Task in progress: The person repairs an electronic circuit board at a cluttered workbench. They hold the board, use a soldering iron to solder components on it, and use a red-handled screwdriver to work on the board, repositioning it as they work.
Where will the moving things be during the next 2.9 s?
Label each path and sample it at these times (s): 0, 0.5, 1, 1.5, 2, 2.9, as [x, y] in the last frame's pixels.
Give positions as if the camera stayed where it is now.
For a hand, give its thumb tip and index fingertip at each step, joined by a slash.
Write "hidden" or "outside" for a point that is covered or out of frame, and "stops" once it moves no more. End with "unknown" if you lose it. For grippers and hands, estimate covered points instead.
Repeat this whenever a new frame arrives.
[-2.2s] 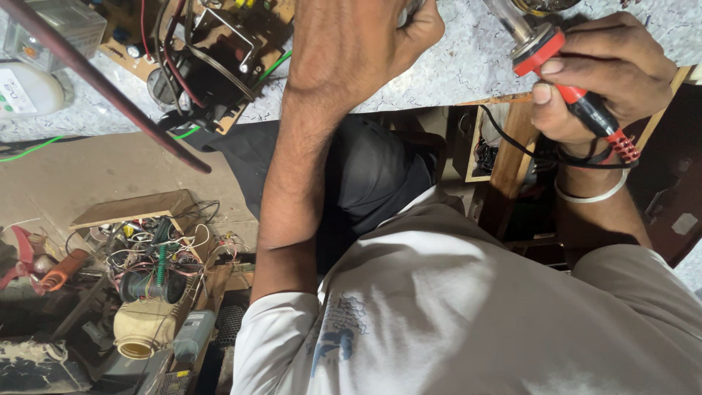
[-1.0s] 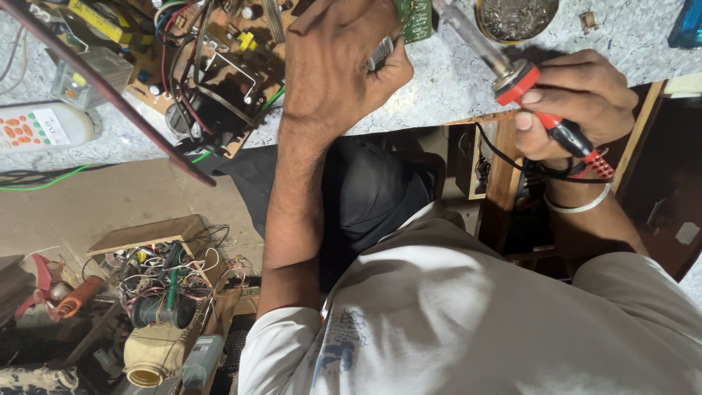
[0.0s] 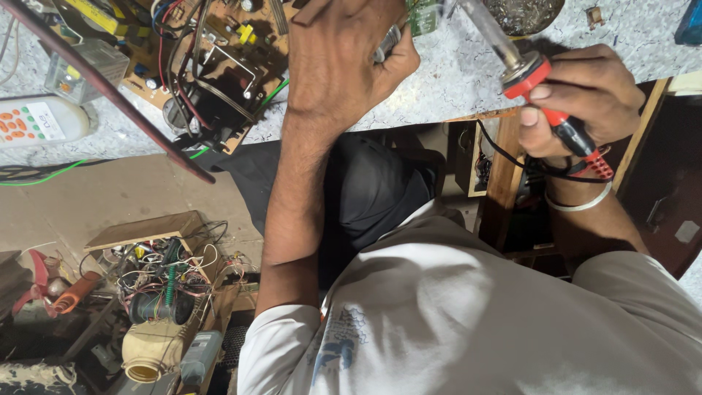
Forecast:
red and black soldering iron: [540, 93] [512, 100] [513, 94] [569, 76] [569, 83] [544, 92]
small green circuit board: [421, 13] [419, 16] [421, 21] [414, 21] stops
small coil of solder wire: [387, 44] [390, 42] [401, 33] [385, 52] [384, 56] [382, 61]
left hand: [398, 31]/[396, 14] [398, 34]/[400, 8] [412, 24]/[391, 33] [389, 38]/[394, 16] [387, 44]/[387, 31] [392, 47]/[394, 25]
right hand: [511, 102]/[527, 92] [494, 107]/[506, 100] [497, 112]/[503, 98] [552, 95]/[578, 71] [551, 103]/[573, 77] [532, 117]/[545, 88]

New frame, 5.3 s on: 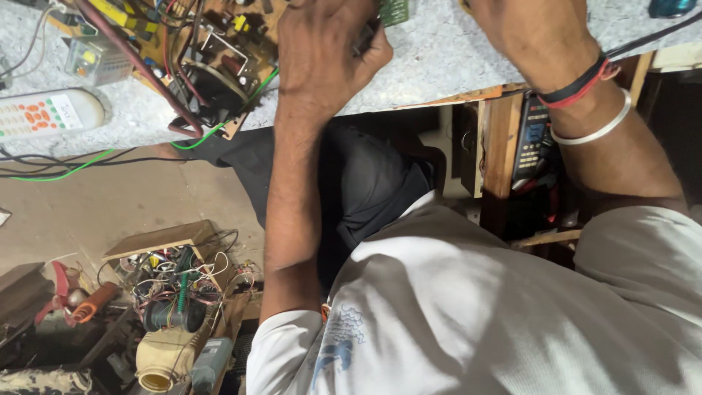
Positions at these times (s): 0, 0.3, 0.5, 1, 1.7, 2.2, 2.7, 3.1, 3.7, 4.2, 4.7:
red-handled screwdriver: hidden hidden [486, 8] outside [550, 6] [456, 44] [471, 10] [468, 11] outside stops
small green circuit board: [393, 9] [388, 6] [387, 4] outside outside outside outside outside stops
left hand: [378, 32]/[371, 12] [368, 32]/[366, 9] [364, 31]/[364, 9] [368, 24]/[356, 2] [365, 19]/[355, 3] [374, 13]/outside [367, 16]/[361, 1] [368, 13]/[369, 1] [375, 8]/outside stops

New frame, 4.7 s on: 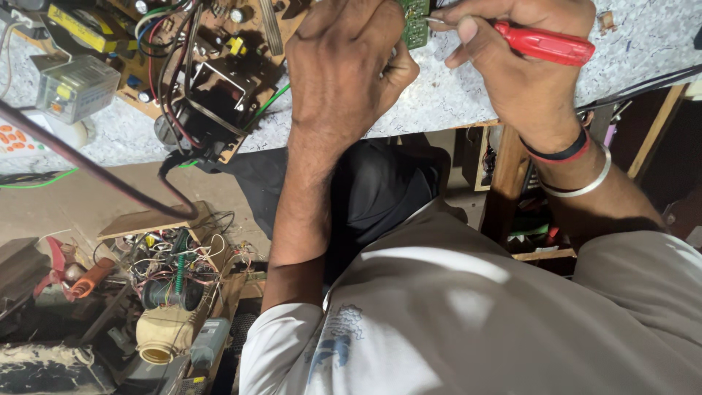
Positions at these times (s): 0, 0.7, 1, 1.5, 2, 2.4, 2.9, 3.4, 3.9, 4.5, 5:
red-handled screwdriver: [511, 35] [507, 33] [510, 34] [507, 38] [500, 43] [509, 40] [500, 44] [505, 44] [497, 51] [505, 46] [499, 50]
right hand: [467, 19]/[453, 23] [463, 20]/[449, 14] [463, 22]/[453, 19] [460, 22]/[454, 21] [455, 24]/[450, 24] [464, 23]/[454, 22] [452, 24]/[450, 25] [460, 25]/[450, 18] [456, 29]/[449, 22] stops

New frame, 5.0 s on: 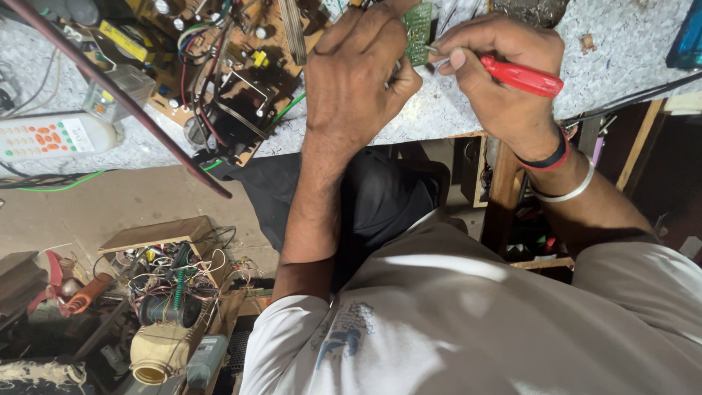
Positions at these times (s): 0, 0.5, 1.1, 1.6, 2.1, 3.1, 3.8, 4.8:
red-handled screwdriver: [493, 66] [494, 65] [491, 65] [490, 69] [489, 74] [492, 80] [496, 74] [516, 73]
small green circuit board: [415, 35] [415, 33] [413, 35] [412, 38] [412, 39] [415, 51] [417, 51] [416, 59]
left hand: [404, 56]/[396, 39] [403, 55]/[396, 43] [401, 54]/[397, 43] [399, 61]/[391, 51] [399, 62]/[392, 51] [400, 65]/[396, 44] [400, 64]/[399, 46] [400, 73]/[396, 58]
right hand: [451, 48]/[449, 46] [449, 43]/[448, 47] [446, 47]/[447, 51] [450, 51]/[447, 50] [447, 54]/[446, 53] [454, 57]/[448, 60] [458, 53]/[450, 55] [476, 60]/[465, 65]

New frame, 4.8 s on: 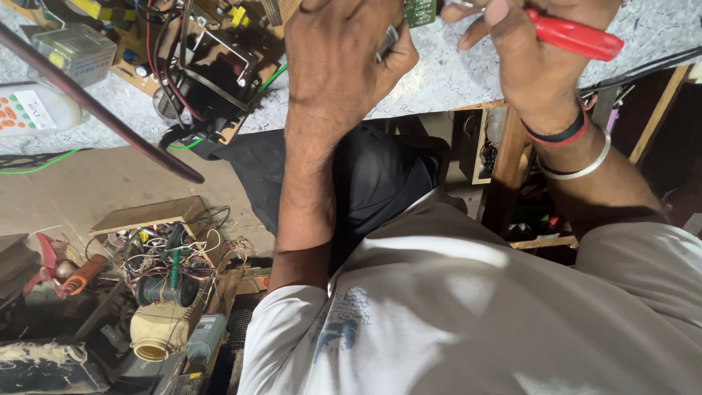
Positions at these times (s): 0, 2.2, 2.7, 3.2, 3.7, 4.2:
red-handled screwdriver: [537, 23] hidden hidden hidden [504, 56] [507, 29]
small green circuit board: [419, 10] outside outside outside outside [422, 6]
left hand: [401, 28]/[397, 9] [397, 29]/[381, 24] [391, 27]/[378, 25] [398, 27]/[381, 23] [400, 22]/[395, 1] [394, 28]/[400, 3]

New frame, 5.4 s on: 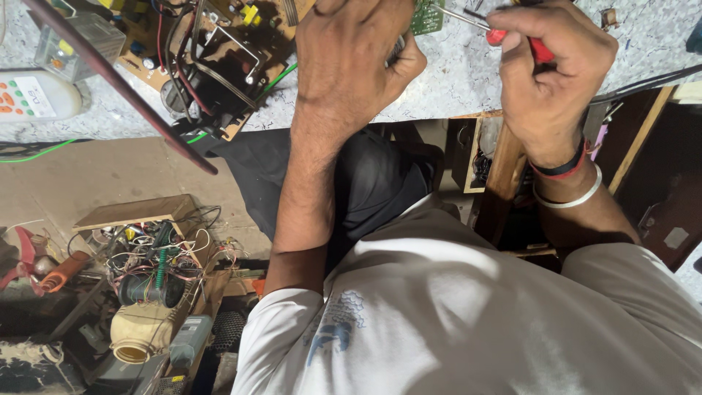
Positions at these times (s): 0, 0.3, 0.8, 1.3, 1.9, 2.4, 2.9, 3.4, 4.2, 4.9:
red-handled screwdriver: [501, 37] [507, 39] [491, 31] [505, 38] [498, 43] [503, 36] [509, 30] [499, 45] [495, 50] [510, 50]
right hand: [515, 32]/[498, 22] [516, 28]/[504, 19] [499, 42]/[485, 28] [513, 25]/[501, 13] [512, 36]/[498, 22] [518, 33]/[506, 20] [511, 51]/[495, 40] [487, 54]/[479, 61] [476, 66]/[474, 64] [503, 58]/[492, 59]

